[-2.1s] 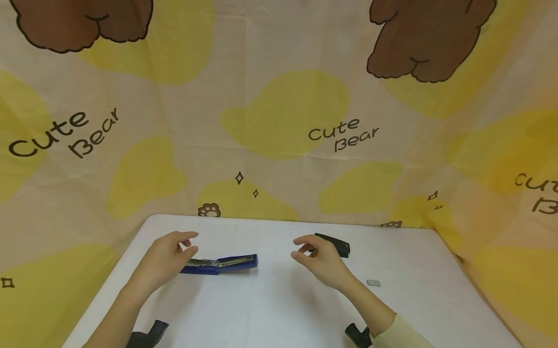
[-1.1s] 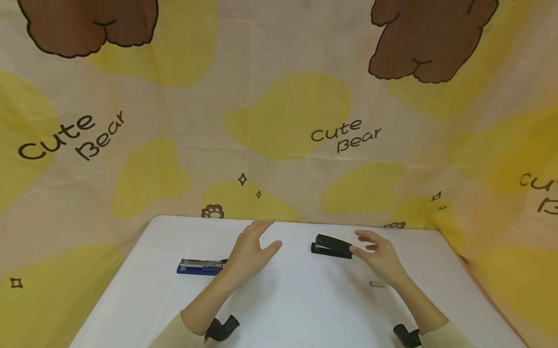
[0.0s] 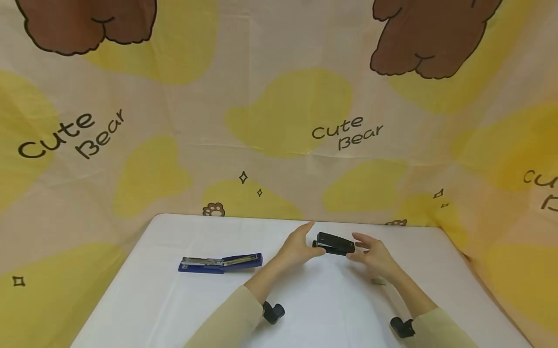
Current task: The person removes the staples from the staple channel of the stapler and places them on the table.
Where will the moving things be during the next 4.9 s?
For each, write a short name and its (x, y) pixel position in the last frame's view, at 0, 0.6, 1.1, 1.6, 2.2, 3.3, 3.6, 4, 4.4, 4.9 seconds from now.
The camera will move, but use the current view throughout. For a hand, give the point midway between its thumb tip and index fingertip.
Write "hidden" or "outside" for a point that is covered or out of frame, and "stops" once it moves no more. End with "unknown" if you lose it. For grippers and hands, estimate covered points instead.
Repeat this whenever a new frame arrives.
black stapler: (335, 244) (335, 243) (332, 248) (329, 254) (324, 261) (317, 279) (314, 282) (309, 288) (303, 293) (301, 296)
left hand: (316, 236) (324, 240) (316, 244) (313, 250) (308, 259) (298, 279) (295, 284) (289, 289) (283, 293) (278, 295)
right hand: (347, 245) (348, 248) (346, 251) (343, 256) (339, 264) (332, 281) (329, 285) (324, 291) (319, 296) (315, 298)

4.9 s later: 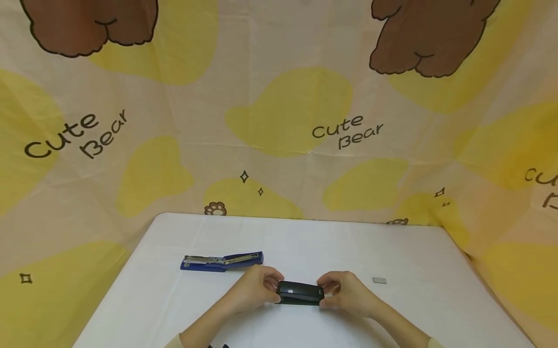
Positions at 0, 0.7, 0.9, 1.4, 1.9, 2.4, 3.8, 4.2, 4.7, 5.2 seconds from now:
right hand: (316, 296) (297, 291) (294, 292) (286, 293) (283, 294) (283, 294) (285, 292) (287, 290) (294, 288) (302, 287)

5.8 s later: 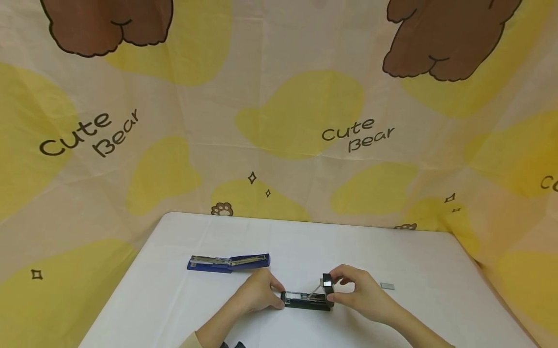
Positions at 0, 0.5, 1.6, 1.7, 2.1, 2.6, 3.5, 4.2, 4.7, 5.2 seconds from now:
black stapler: (311, 299) (314, 299) (324, 300) (324, 300) (327, 300) (326, 300) (319, 301) (328, 300) stops
right hand: (323, 291) (332, 290) (355, 297) (356, 299) (360, 306) (359, 282) (320, 283) (300, 302) (297, 303) (296, 299)

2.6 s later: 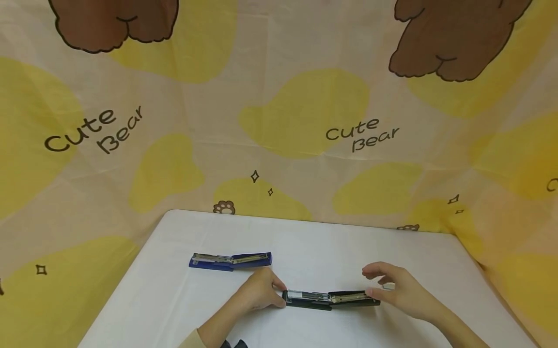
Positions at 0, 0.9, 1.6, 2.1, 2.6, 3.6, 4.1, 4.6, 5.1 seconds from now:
silver strip of staples: (296, 294) (296, 294) (296, 294) (296, 294) (296, 293) (295, 293) (298, 291) (312, 286) (328, 278)
right hand: (361, 282) (322, 282) (302, 301) (299, 302) (298, 298) (292, 296) (299, 295) (315, 288) (331, 281)

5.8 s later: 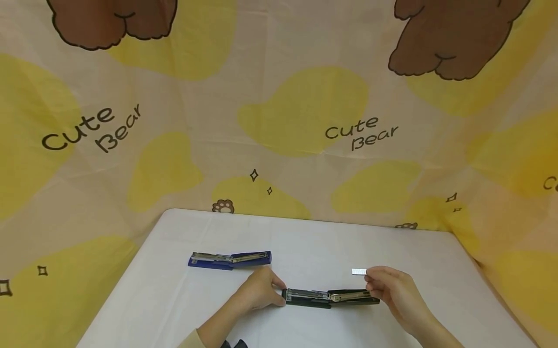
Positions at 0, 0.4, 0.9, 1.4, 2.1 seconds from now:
silver strip of staples: (359, 272) (382, 272) (393, 285) (390, 297) (390, 301)
right hand: (363, 273) (385, 273) (397, 287) (393, 298) (394, 305)

